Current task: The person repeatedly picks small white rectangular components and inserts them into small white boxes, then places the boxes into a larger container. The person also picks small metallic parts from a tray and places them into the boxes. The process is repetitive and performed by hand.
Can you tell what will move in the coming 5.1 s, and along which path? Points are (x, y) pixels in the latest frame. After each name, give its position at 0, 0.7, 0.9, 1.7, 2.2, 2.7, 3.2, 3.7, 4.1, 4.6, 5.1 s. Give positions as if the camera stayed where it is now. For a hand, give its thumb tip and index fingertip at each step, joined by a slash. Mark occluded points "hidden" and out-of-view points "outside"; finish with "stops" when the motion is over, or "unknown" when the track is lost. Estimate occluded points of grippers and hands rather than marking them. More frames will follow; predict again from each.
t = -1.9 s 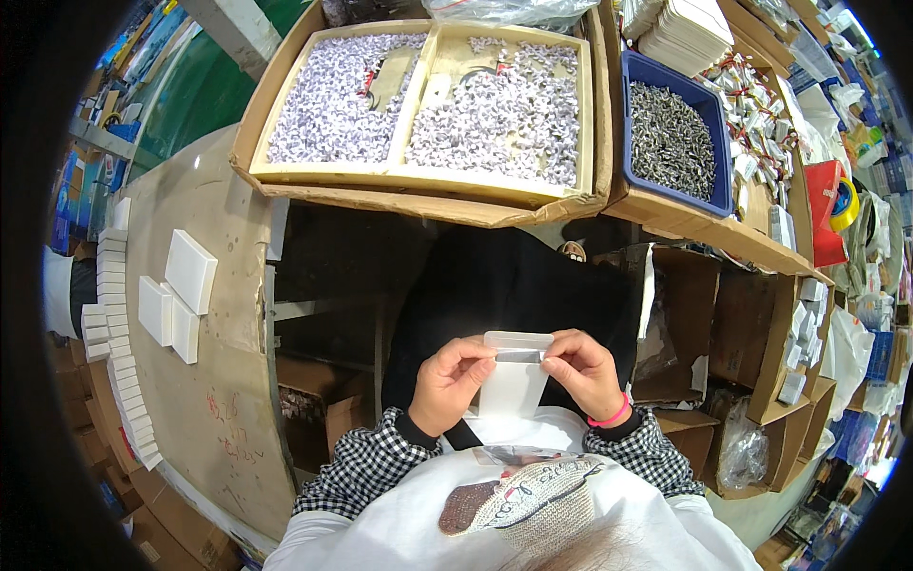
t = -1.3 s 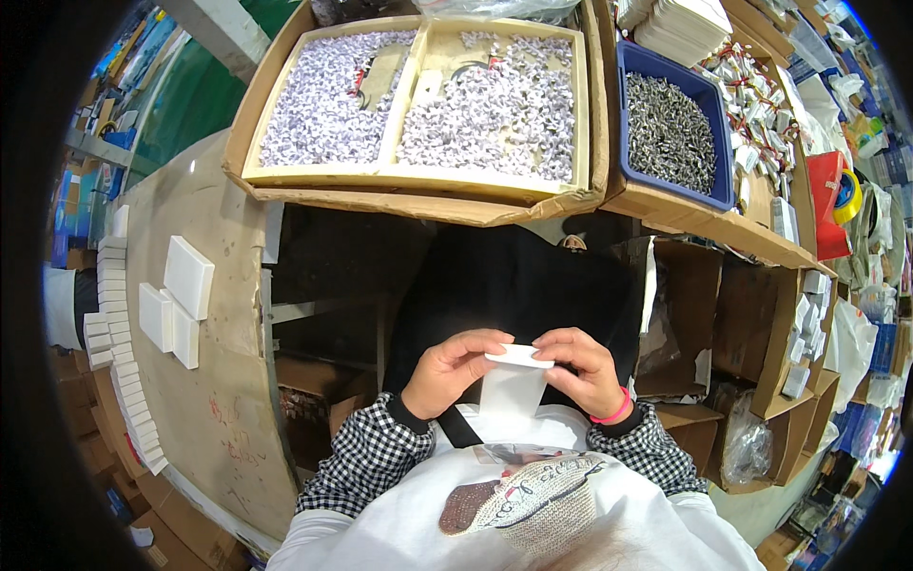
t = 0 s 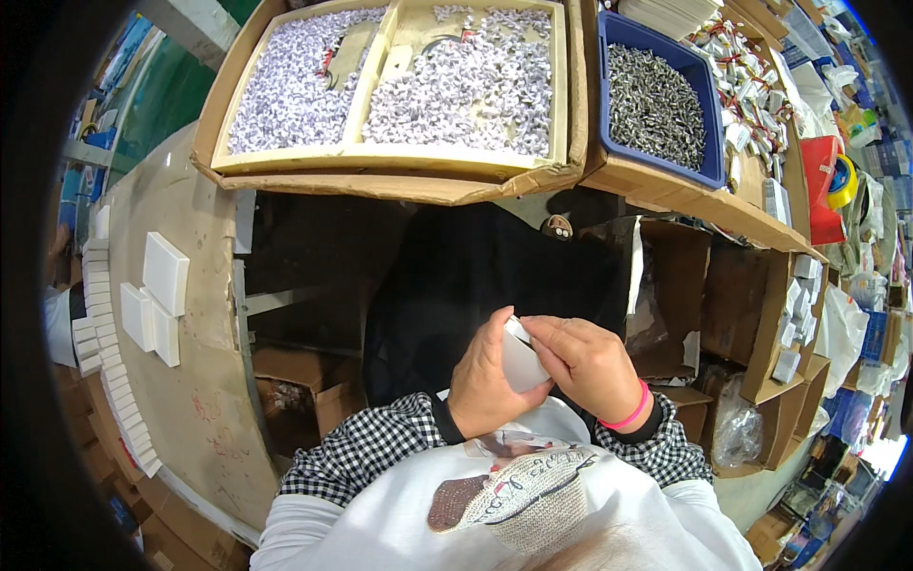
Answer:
small white cardboard box: (522, 360) (494, 364) (490, 369) (486, 376) (475, 356) (476, 353) (474, 353) (474, 352) (481, 360) (493, 365) (494, 360)
piece of clear tape: hidden hidden hidden hidden hidden (828, 213) (838, 223) (819, 227) (728, 274) (511, 352) (497, 350)
left hand: (545, 385)/(508, 308) (482, 351)/(482, 317) (476, 351)/(479, 322) (485, 352)/(488, 335) (479, 333)/(479, 319) (480, 332)/(481, 319) (482, 334)/(481, 317) (480, 339)/(482, 320) (483, 345)/(479, 324) (494, 355)/(494, 329) (491, 363)/(490, 316)
right hand: (542, 346)/(532, 323) (519, 342)/(518, 313) (518, 346)/(513, 321) (516, 345)/(510, 334) (850, 247)/(846, 239) (840, 222)/(830, 214) (841, 236)/(832, 233) (821, 233)/(813, 227) (824, 259)/(821, 248) (527, 351)/(527, 305) (509, 343)/(518, 309)

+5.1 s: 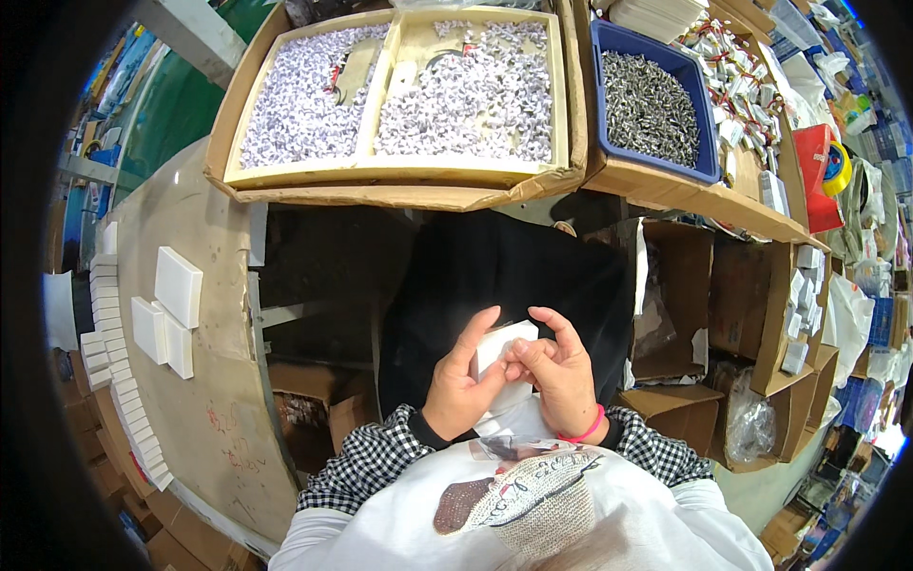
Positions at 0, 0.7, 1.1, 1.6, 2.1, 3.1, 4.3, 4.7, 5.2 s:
small white cardboard box: (506, 363) (503, 375) (481, 358) (179, 329) stops
small white folding cardboard box: outside outside outside outside outside outside outside (503, 270) (521, 303)
left hand: (504, 365)/(501, 320) (506, 352)/(505, 342) (485, 334)/(478, 307) (100, 305)/(96, 291) unknown
right hand: (521, 345)/(528, 312) (507, 372)/(507, 347) (516, 351)/(512, 316) (505, 355)/(497, 352) (487, 360)/(478, 355) (608, 326)/(599, 311) outside (594, 271)/(580, 266) (505, 390)/(538, 247)

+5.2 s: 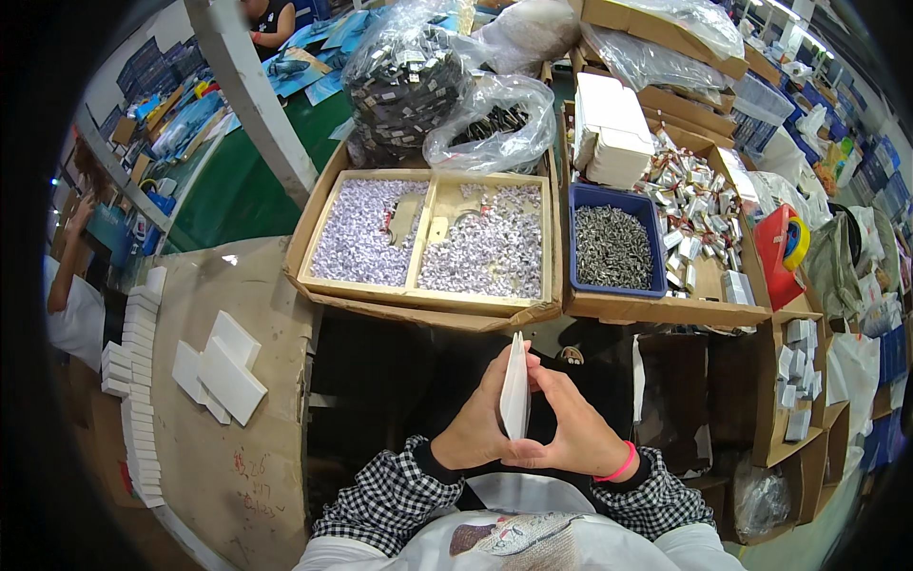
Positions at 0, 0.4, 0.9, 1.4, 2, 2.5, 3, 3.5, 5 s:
small white folding cardboard box: (515, 388) (518, 391) (537, 376) (514, 369) (554, 383) (533, 401) (512, 432) (510, 425) (508, 439)
left hand: (544, 454)/(526, 343) (542, 451)/(521, 348) (561, 428)/(518, 344) (544, 400)/(491, 340) (520, 401)/(522, 373) (507, 411)/(509, 380) (489, 440)/(490, 397) (483, 421)/(489, 402) (490, 425)/(487, 400)
right hand: (505, 460)/(532, 357) (510, 450)/(532, 367) (528, 449)/(543, 367) (535, 417)/(543, 378) (572, 393)/(584, 357) (553, 416)/(562, 384) (531, 442)/(543, 403) (532, 428)/(539, 402) (534, 432)/(534, 406)

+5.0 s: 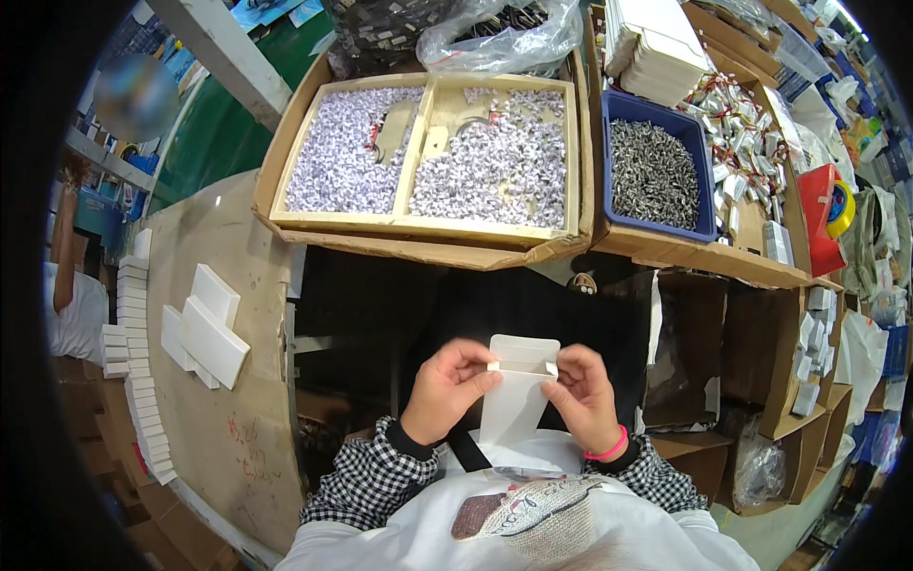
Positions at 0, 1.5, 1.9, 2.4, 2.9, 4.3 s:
small white folding cardboard box: (516, 391) (549, 405) (554, 415) (525, 416) stops
left hand: (497, 377)/(495, 347) (552, 419)/(536, 347) (555, 433)/(547, 360) (513, 406)/(517, 374) (515, 407)/(520, 373) (522, 401)/(524, 383)
right hand: (546, 386)/(548, 355) (572, 385)/(569, 368) (574, 400)/(569, 384) (564, 399)/(557, 376) (554, 401)/(554, 376) (554, 402)/(549, 386)

